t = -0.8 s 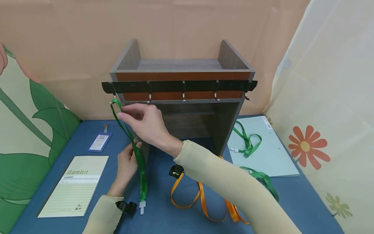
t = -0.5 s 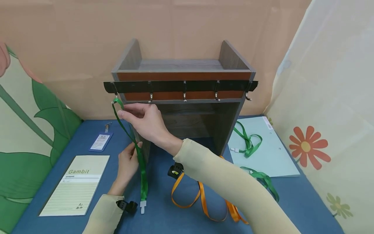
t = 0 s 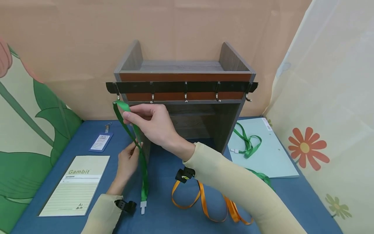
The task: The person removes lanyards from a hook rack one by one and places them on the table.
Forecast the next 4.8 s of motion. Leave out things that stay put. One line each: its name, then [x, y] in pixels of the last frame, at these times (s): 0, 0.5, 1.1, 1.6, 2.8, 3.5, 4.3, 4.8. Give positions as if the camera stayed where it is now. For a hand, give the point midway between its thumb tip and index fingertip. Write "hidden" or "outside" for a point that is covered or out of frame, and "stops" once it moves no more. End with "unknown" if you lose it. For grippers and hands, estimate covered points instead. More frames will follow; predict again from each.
green lanyard: [141, 153] [148, 154] [158, 138] [152, 153] [154, 188] [161, 186] [160, 189] hidden
right hand: [123, 114] [134, 105] [153, 89] [155, 108] [152, 157] [172, 165] [156, 176] unknown

